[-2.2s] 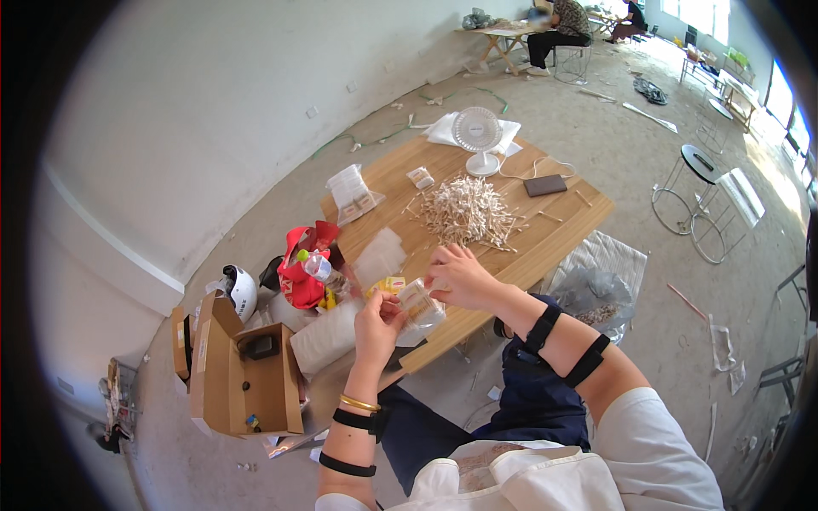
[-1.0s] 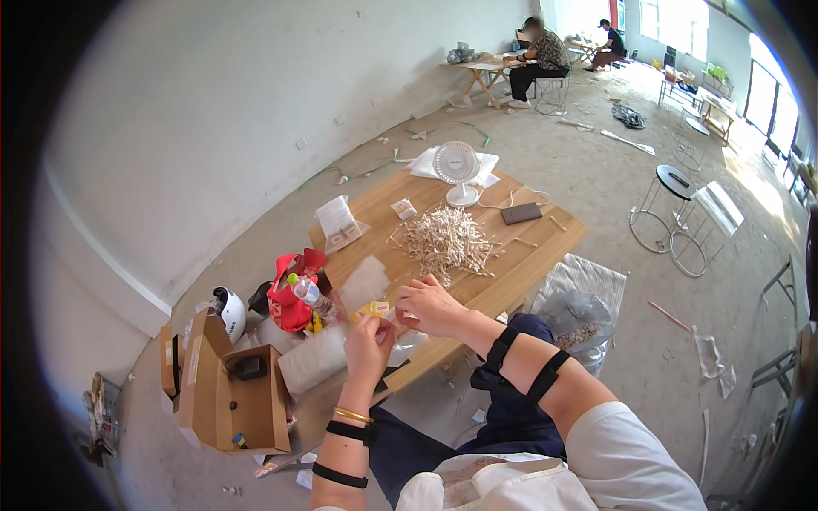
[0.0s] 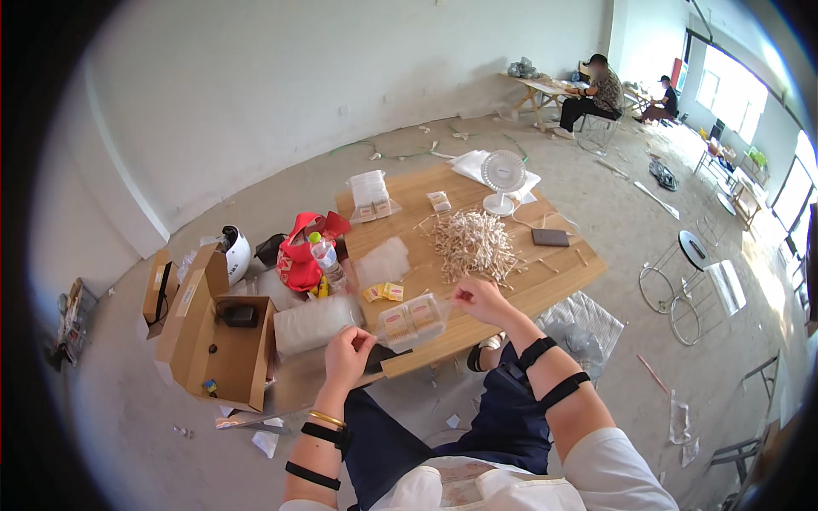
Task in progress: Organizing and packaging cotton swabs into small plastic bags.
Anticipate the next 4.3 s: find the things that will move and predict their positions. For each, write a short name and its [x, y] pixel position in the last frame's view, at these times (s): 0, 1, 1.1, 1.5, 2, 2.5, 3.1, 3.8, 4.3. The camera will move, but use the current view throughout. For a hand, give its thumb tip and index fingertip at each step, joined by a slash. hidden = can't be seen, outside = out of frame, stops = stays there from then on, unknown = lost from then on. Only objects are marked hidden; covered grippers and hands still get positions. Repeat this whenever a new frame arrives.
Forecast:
large clear bag of cotton swab packets: [412, 321] [438, 352] [436, 338] [409, 317] [409, 325] [416, 331] [422, 344] [402, 200] [364, 185]
left hand: [374, 338]/[368, 341] [406, 352]/[401, 354] [403, 342]/[394, 341] [382, 313]/[349, 292] [384, 329]/[368, 319] [375, 337]/[385, 339] [388, 347]/[391, 339] [425, 342]/[419, 350] [429, 353]/[424, 354]
right hand: [453, 304]/[456, 301] [467, 300]/[467, 301] [467, 291]/[466, 289] [441, 291]/[440, 269] [438, 320]/[448, 295] [454, 322]/[456, 322] [460, 334]/[450, 331] [425, 212]/[421, 213] [371, 215]/[374, 223]

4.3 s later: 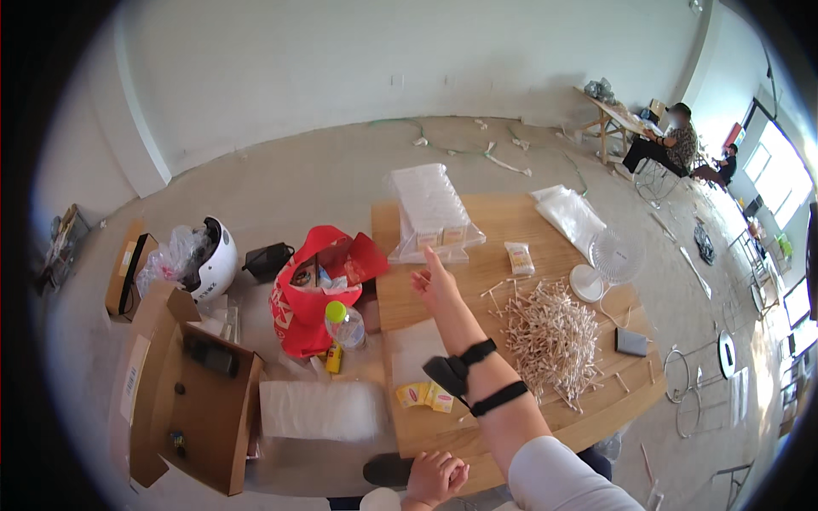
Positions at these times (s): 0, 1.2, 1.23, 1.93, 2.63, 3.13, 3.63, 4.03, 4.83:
small clear plastic bag: hidden [441, 338] [441, 338] [443, 340] [488, 481] outside outside outside outside
left hand: [467, 466]/[460, 466] [465, 461]/[452, 465] [465, 461]/[452, 465] [465, 459]/[454, 463] [491, 490]/[484, 487] outside outside outside outside
right hand: [427, 251]/[425, 257] [448, 352]/[462, 352] [450, 352]/[462, 353] [455, 345]/[463, 349] [499, 485]/[506, 476] outside outside outside outside

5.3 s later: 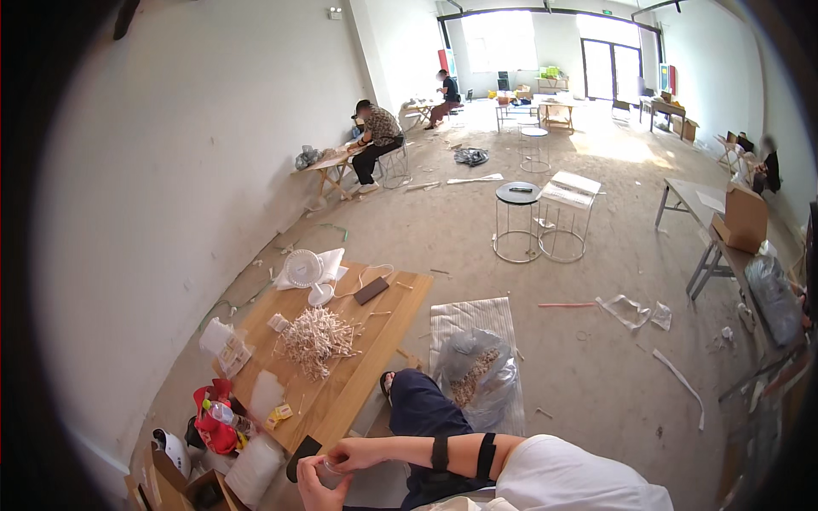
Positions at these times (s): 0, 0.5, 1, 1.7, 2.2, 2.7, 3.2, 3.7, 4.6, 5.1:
small clear plastic bag: [327, 473] [295, 505] [300, 491] [297, 471] [297, 462] stops
small bunch of cotton swabs: hidden hidden hidden hidden hidden hidden hidden [329, 374] [324, 406] [328, 412]
left hand: [350, 473]/[321, 458] [312, 504]/[289, 499] [319, 493]/[298, 488] [318, 478]/[295, 464] [326, 442]/[300, 429] [342, 422]/[318, 409] [348, 433]/[332, 413] [344, 431]/[327, 414] [343, 432]/[324, 416] [337, 429]/[309, 415]
right hand: [330, 472]/[342, 470] [362, 429]/[367, 437] [374, 427]/[380, 436] [371, 444]/[377, 451] [368, 441]/[373, 448] [326, 404]/[326, 401] [303, 397]/[302, 394] [331, 390]/[325, 378] [334, 407]/[329, 401] [338, 409]/[325, 396]

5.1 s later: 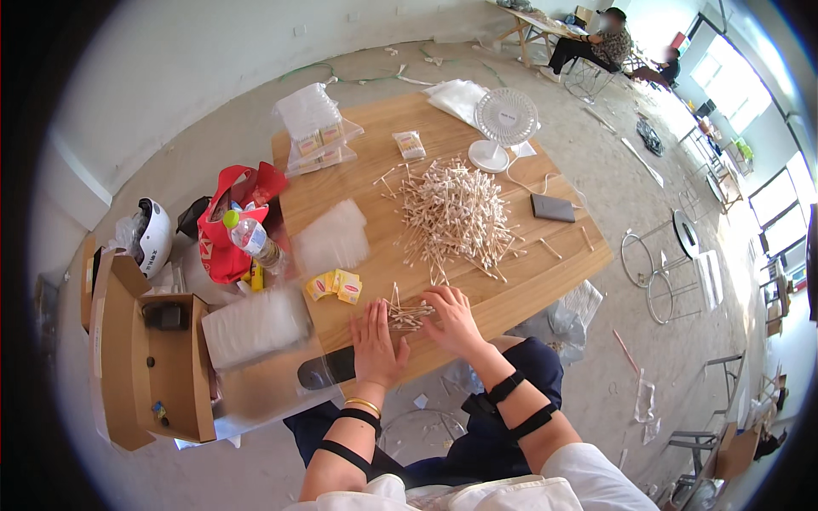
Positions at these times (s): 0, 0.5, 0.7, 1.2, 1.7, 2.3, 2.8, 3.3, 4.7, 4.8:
small bunch of cotton swabs: [408, 316] [406, 315] [405, 317] [397, 328] [398, 326] [408, 322] [407, 322] [392, 317] [404, 317] [404, 315]
left hand: [402, 341]/[381, 303] [403, 342]/[385, 308] [403, 342]/[385, 308] [402, 341]/[387, 306] [402, 342]/[399, 310] [407, 342]/[395, 306] [405, 342]/[394, 307] [405, 343]/[385, 315] [396, 334]/[393, 295] [396, 334]/[393, 295]
right hand: [424, 320]/[421, 295] [422, 310]/[411, 295] [417, 325]/[412, 302] [411, 334]/[398, 317] [408, 332]/[400, 319] [428, 301]/[440, 271] [431, 293]/[434, 285] [409, 312]/[406, 301] [604, 344]/[602, 338] [598, 341]/[596, 335]

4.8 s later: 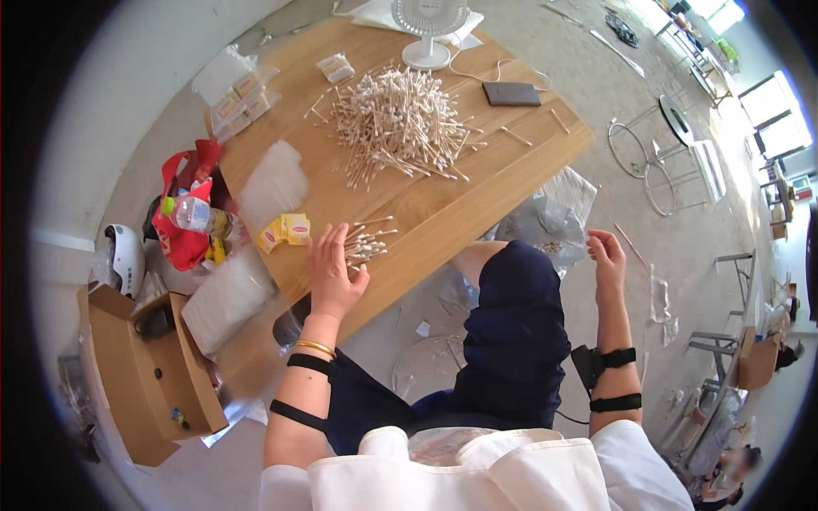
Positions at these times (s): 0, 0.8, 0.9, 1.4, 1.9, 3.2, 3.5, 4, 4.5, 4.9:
small bunch of cotton swabs: [363, 243] [367, 243] [367, 243] [359, 245] [351, 249] [356, 262] [342, 260] [347, 251] [344, 251] [350, 261]
left hand: [360, 265]/[344, 224] [353, 262]/[350, 237] [353, 262]/[350, 236] [359, 265]/[338, 231] [353, 265]/[338, 231] [383, 287]/[346, 251] [379, 288]/[344, 254] [372, 268]/[331, 239] [374, 268]/[331, 238] [383, 283]/[340, 251]
right hand: [593, 237]/[591, 230] [404, 228]/[403, 222] [410, 219]/[410, 215] [364, 223]/[360, 218] [386, 217]/[380, 212] [380, 225]/[378, 218] [348, 248]/[340, 241] [384, 233]/[382, 224] stops

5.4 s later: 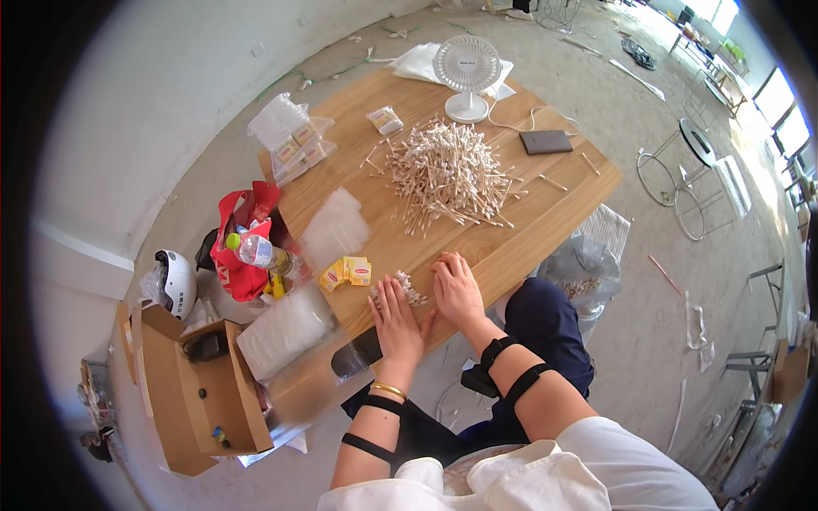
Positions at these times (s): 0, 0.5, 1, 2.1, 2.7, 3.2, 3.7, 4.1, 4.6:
small bunch of cotton swabs: [403, 290] [404, 295] [407, 304] [403, 293] [409, 304] [410, 307] [409, 307] [404, 303] [408, 312]
left hand: [431, 311]/[392, 282] [438, 322]/[402, 291] [443, 339]/[408, 304] [438, 318]/[402, 287] [433, 332]/[405, 302] [434, 332]/[404, 300] [437, 326]/[400, 296] [439, 321]/[397, 290] [445, 343]/[407, 310]

